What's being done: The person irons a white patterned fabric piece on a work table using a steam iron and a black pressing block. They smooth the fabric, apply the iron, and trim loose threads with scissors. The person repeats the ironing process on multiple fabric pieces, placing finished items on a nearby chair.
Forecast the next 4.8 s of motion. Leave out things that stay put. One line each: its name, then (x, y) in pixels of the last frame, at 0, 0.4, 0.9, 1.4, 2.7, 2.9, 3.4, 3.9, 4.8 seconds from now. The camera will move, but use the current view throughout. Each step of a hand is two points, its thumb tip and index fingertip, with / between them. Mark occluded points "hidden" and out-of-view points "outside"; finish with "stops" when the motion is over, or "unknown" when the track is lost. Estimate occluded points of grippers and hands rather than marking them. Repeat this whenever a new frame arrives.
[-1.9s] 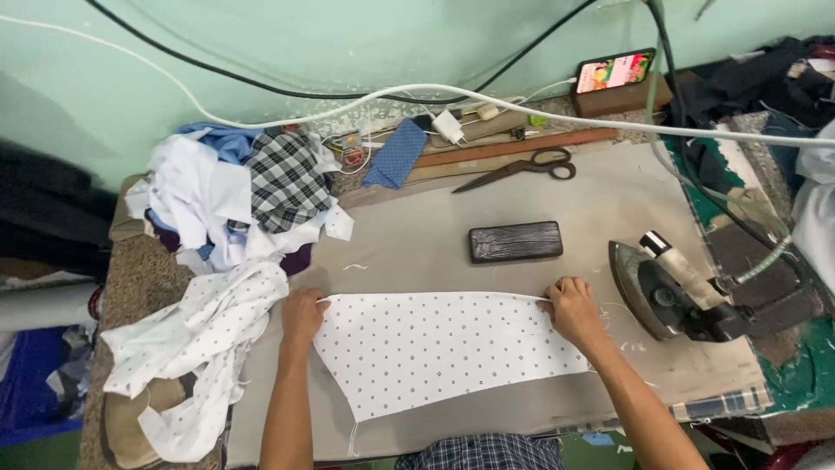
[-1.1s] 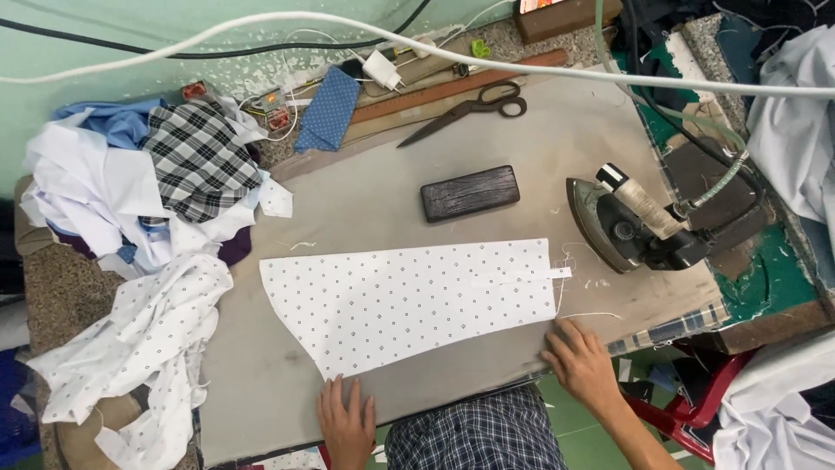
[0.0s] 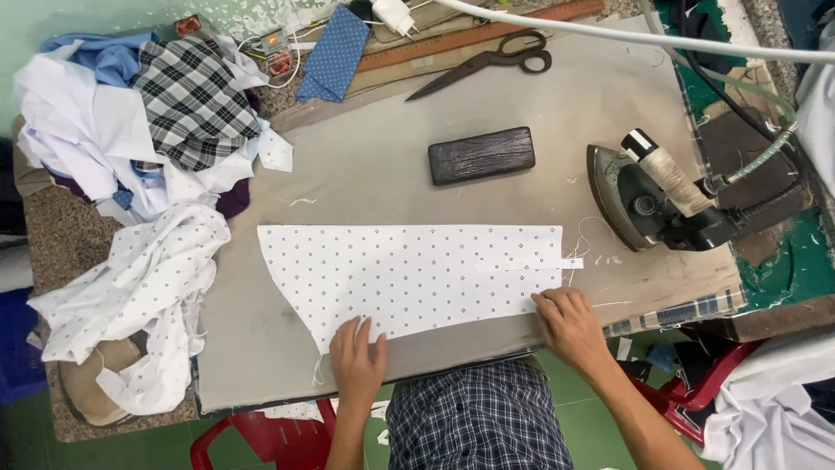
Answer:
black rectangular pressing block: (481, 155) (481, 155) (481, 155) (481, 155) (481, 155) (481, 155) (483, 154) (374, 260) (287, 264)
steam iron: (656, 197) (656, 197) (656, 197) (656, 197) (656, 197) (656, 197) (645, 200) (648, 197) (424, 237)
left hand: (381, 335)/(369, 320) (375, 326)/(359, 310) (378, 323)/(363, 313) (409, 310)/(392, 283) (376, 303)/(351, 279) (378, 301)/(346, 273) (493, 174)/(493, 131) (399, 266)/(377, 241) (304, 262)/(288, 253)
right hand: (538, 312)/(537, 294) (544, 316)/(529, 301) (538, 311)/(526, 309) (465, 288)/(462, 258) (518, 272)/(526, 246) (577, 286)/(590, 262) (679, 236)/(692, 207) (626, 171)/(636, 165) (366, 253)/(382, 238)

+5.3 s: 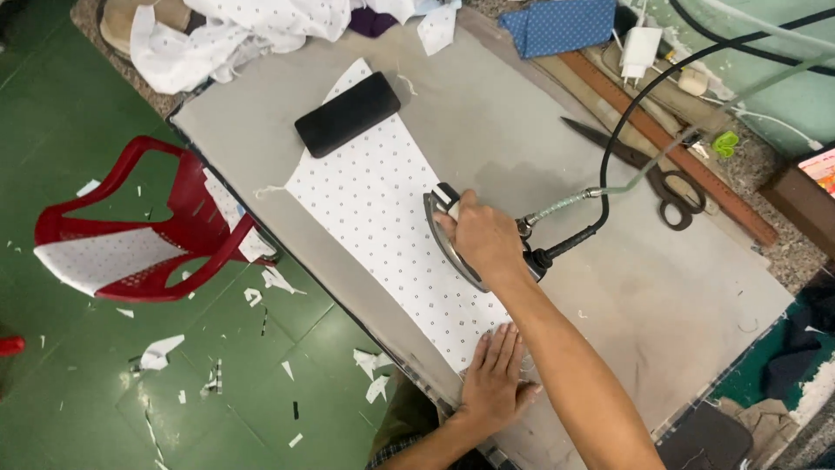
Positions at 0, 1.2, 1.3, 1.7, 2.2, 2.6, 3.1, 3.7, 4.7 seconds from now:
steam iron: (478, 239) (498, 272) (497, 275) (493, 280) (491, 280) (489, 280) (497, 283) (517, 299) (525, 326)
left hand: (540, 384)/(518, 334) (544, 393)/(533, 356) (546, 396)/(538, 363) (556, 417)/(539, 377) (556, 417)/(542, 377) (557, 416)/(544, 380) (557, 418)/(545, 381) (567, 447)/(562, 436) (367, 156)/(347, 116)
right hand: (438, 214)/(468, 217) (471, 252)/(496, 260) (475, 257)/(498, 263) (476, 266)/(499, 271) (474, 267)/(500, 271) (475, 266)/(500, 273) (480, 272)/(501, 276) (499, 288)/(523, 296) (514, 316)/(534, 319)

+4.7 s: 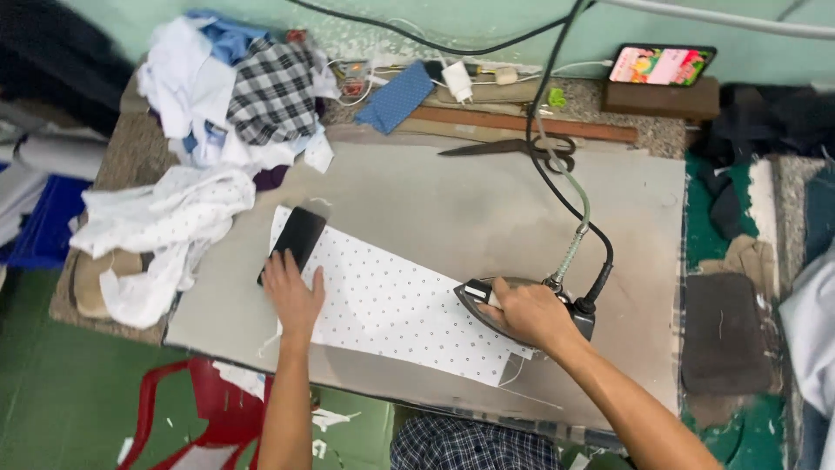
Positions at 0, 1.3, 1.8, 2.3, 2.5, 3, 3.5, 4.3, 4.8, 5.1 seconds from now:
black rectangular pressing block: (292, 247) (513, 316) (519, 315) (372, 268) (353, 294) (338, 289) (331, 276) (310, 319) (202, 333) (250, 309)
steam iron: (522, 311) (599, 281) (606, 276) (594, 257) (522, 247) (298, 235) (265, 210) (262, 217) (282, 304) (322, 327)
left hand: (318, 268)/(286, 251) (506, 337)/(532, 303) (511, 332)/(538, 301) (384, 283)/(377, 248) (370, 306)/(358, 274) (352, 307)/(348, 273) (350, 295)/(335, 259) (323, 334)/(321, 297) (215, 347)/(192, 324) (261, 324)/(256, 294)
right hand: (485, 310)/(504, 302) (594, 301)/(622, 265) (617, 316)/(618, 286) (591, 246)/(604, 247) (505, 237)/(533, 231) (273, 245)/(288, 218) (244, 218)/(254, 194) (234, 217)/(253, 198) (248, 328)/(267, 294) (290, 340)/(309, 311)

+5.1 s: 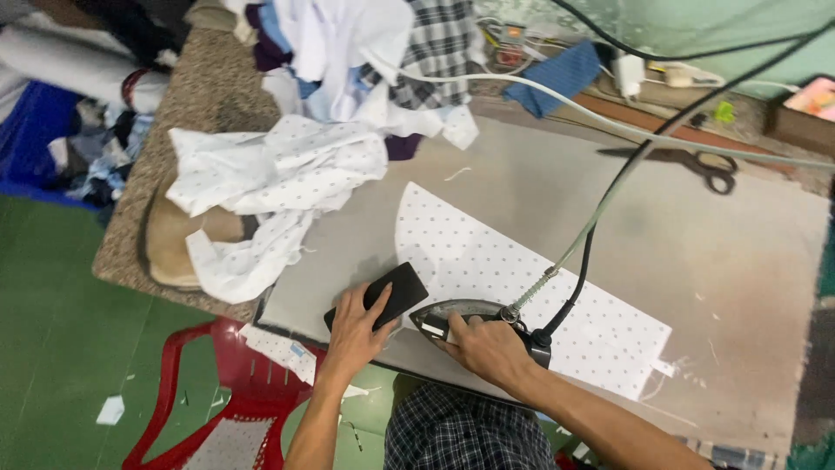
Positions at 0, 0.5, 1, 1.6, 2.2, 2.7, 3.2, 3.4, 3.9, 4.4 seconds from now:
black rectangular pressing block: (378, 300) (464, 318) (585, 375) (436, 238) (426, 235) stops
steam iron: (476, 332) (593, 374) (732, 443) (665, 334) (575, 299) (620, 326) (628, 332) (618, 327) (645, 344) (677, 361)
left hand: (395, 319)/(390, 285) (469, 340)/(495, 309) (593, 403)/(618, 373) (461, 243)/(445, 219) (491, 304)/(486, 288) (704, 396)/(658, 359) (710, 400)/(671, 367) (707, 400)/(669, 367) (727, 433)/(723, 415) (572, 393)/(570, 377)
right hand: (439, 343)/(453, 311) (560, 378)/(576, 353) (718, 436)/(736, 422) (651, 329)/(662, 307) (547, 314)/(548, 290) (589, 333)/(595, 309) (599, 343)/(612, 319) (585, 333)/(604, 311) (610, 339)/(636, 325) (652, 361)/(663, 346)

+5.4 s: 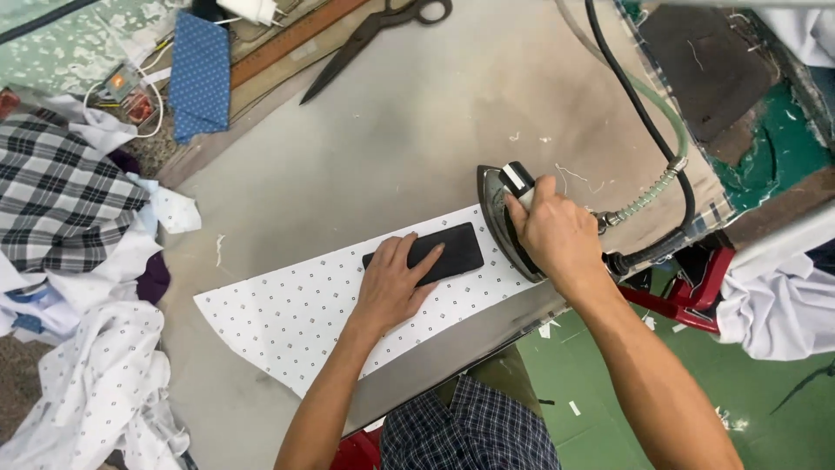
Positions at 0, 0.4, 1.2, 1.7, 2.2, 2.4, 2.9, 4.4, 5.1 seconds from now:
black rectangular pressing block: (424, 258) (425, 259) (488, 227) (486, 221) (332, 301) (320, 300) (330, 294) (451, 235) (504, 213)
steam iron: (532, 225) (544, 217) (583, 153) (578, 99) (556, 128) (481, 191) (441, 224) (593, 169) (636, 127)
left hand: (436, 282)/(443, 247) (439, 283)/(446, 248) (502, 251)/(510, 215) (496, 240)/(502, 199) (351, 318)/(327, 276) (339, 317)/(313, 272) (348, 314)/(328, 265) (458, 254)/(456, 210) (509, 244)/(512, 186)
right hand: (508, 202)/(541, 205) (519, 200)/(548, 201) (556, 122)/(594, 116) (627, 131)/(613, 89) (536, 123)/(535, 98) (457, 216)/(445, 179) (423, 248)/(426, 226) (572, 191)/(586, 165) (669, 169)/(671, 92)

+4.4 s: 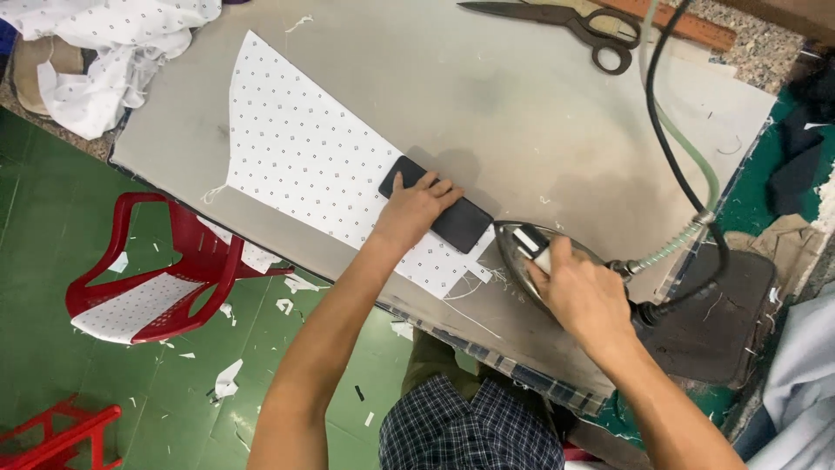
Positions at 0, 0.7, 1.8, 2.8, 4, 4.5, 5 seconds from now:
black rectangular pressing block: (436, 204) (482, 236) (266, 102) (285, 181) (380, 234) (466, 313) (486, 154)
steam iron: (558, 272) (613, 281) (297, 174) (396, 261) (476, 325) (569, 393) (590, 297)
left hand: (425, 219)/(459, 194) (460, 257)/(509, 227) (263, 112)/(265, 91) (287, 209)/(307, 181) (374, 258)/(403, 236) (446, 331)/(495, 324) (496, 182)/(507, 144)
right hand: (529, 266)/(559, 266) (596, 330)/(659, 287) (258, 181)/(279, 163) (353, 266)/(381, 257) (432, 327)/(465, 324) (558, 384)/(587, 398) (582, 275)/(612, 290)

